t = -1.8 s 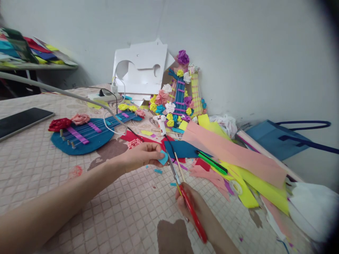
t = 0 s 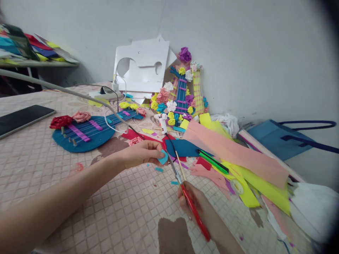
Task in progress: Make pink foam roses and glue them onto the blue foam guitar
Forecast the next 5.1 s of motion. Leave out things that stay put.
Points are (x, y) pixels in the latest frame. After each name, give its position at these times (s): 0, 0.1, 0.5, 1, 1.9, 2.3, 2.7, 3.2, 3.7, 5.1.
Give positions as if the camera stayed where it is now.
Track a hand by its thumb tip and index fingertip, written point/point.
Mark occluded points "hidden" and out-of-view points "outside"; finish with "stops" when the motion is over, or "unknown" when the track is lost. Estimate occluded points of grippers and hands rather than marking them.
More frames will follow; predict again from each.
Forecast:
red and yellow scissors: (183, 188) (183, 188) (184, 188) (184, 188) (184, 188) (184, 186) (184, 185) (197, 180) (186, 184) hidden
small light blue foam piece: (163, 157) (163, 157) (163, 158) (163, 158) (161, 158) (164, 157) (165, 158) (177, 178) (171, 160) (166, 153)
left hand: (167, 156)/(160, 155) (167, 156)/(160, 155) (166, 156)/(160, 155) (167, 157)/(160, 155) (165, 158)/(158, 156) (168, 155)/(161, 155) (169, 155)/(161, 156) (181, 178)/(172, 180) (176, 162)/(168, 163) (171, 154)/(164, 156)
right hand: (175, 195)/(182, 201) (175, 195)/(183, 201) (175, 195)/(182, 201) (176, 194)/(185, 202) (175, 199)/(184, 202) (183, 191)/(177, 199) (184, 191)/(176, 197) (179, 186)/(182, 182) (182, 184)/(176, 192) unknown

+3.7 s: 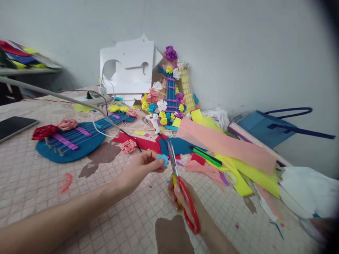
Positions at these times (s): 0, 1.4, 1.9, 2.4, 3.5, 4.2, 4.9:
red and yellow scissors: (179, 181) hidden hidden (176, 184) (182, 179) (188, 180) (192, 178)
small light blue foam piece: (163, 160) (157, 153) (157, 153) (157, 153) (163, 163) (171, 183) (172, 185)
left hand: (167, 161)/(159, 163) (161, 153)/(155, 157) (161, 153)/(154, 157) (161, 153)/(154, 157) (167, 163)/(159, 167) (173, 187)/(178, 180) (175, 180)/(169, 183)

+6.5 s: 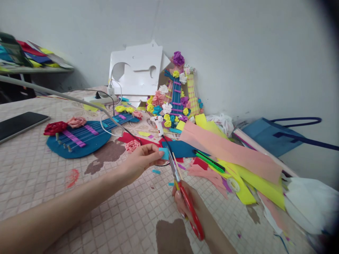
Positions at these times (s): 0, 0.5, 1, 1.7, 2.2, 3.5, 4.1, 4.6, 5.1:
small light blue foam piece: (164, 154) (164, 153) (164, 152) (162, 151) (161, 152) (162, 156) (162, 157) (162, 157) (166, 164)
left hand: (165, 153)/(159, 156) (165, 152)/(160, 155) (164, 152)/(160, 153) (163, 148)/(159, 152) (163, 148)/(159, 152) (165, 153)/(160, 157) (165, 154)/(159, 158) (165, 153)/(159, 157) (168, 159)/(163, 163)
right hand: (173, 191)/(174, 197) (172, 189)/(175, 198) (170, 193)/(175, 198) (168, 196)/(176, 199) (170, 194)/(175, 199) (170, 192)/(174, 197) (170, 193)/(174, 198) (170, 192)/(176, 199) (177, 186)/(175, 192)

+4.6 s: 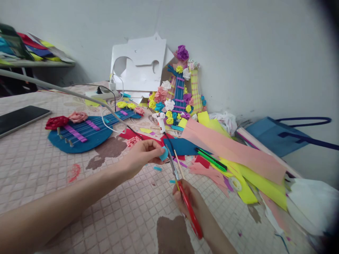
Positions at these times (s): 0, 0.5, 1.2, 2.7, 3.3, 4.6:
red and yellow scissors: (181, 186) (186, 181) (188, 180) (176, 184) stops
small light blue foam piece: (164, 154) (168, 161) (174, 181) (163, 148) stops
left hand: (168, 150)/(161, 154) (170, 157)/(165, 160) (180, 181)/(173, 180) (163, 146)/(161, 150) stops
right hand: (171, 189)/(178, 196) (179, 183)/(176, 189) (172, 186)/(175, 183) (169, 187)/(170, 194) (169, 186)/(168, 194) (169, 189)/(166, 194)

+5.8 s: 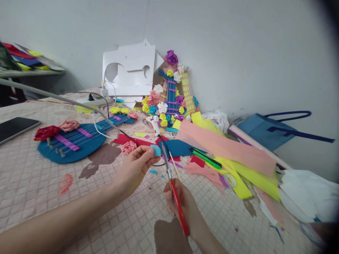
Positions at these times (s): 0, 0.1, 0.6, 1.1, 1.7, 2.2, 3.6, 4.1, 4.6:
red and yellow scissors: (173, 185) (177, 181) (193, 172) (192, 169) stops
small light blue foam piece: (156, 150) (156, 150) (158, 153) (155, 150) (137, 163) stops
left hand: (155, 150)/(153, 152) (154, 148)/(152, 151) (156, 150)/(154, 153) (156, 152)/(153, 153) (146, 171)/(150, 171) (148, 173)/(149, 170) (147, 153)/(148, 154) (147, 157)/(150, 158) (142, 159)/(143, 160)
right hand: (162, 189)/(168, 195) (170, 185)/(176, 188) (194, 176)/(197, 170) (191, 177)/(187, 173) (182, 187)/(177, 184) (182, 190)/(177, 187) unknown

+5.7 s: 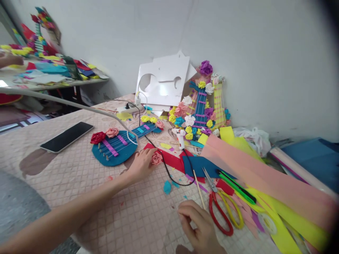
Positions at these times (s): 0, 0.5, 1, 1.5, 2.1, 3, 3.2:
blue foam guitar: (120, 145) (120, 145) (120, 145) (120, 145) (120, 145) (123, 145) (126, 146)
left hand: (155, 163)/(157, 151) (154, 169)/(157, 157) (167, 192)/(168, 188) (149, 172)/(153, 158) (106, 154)/(101, 143) (101, 148)/(93, 141) (103, 155)/(96, 147)

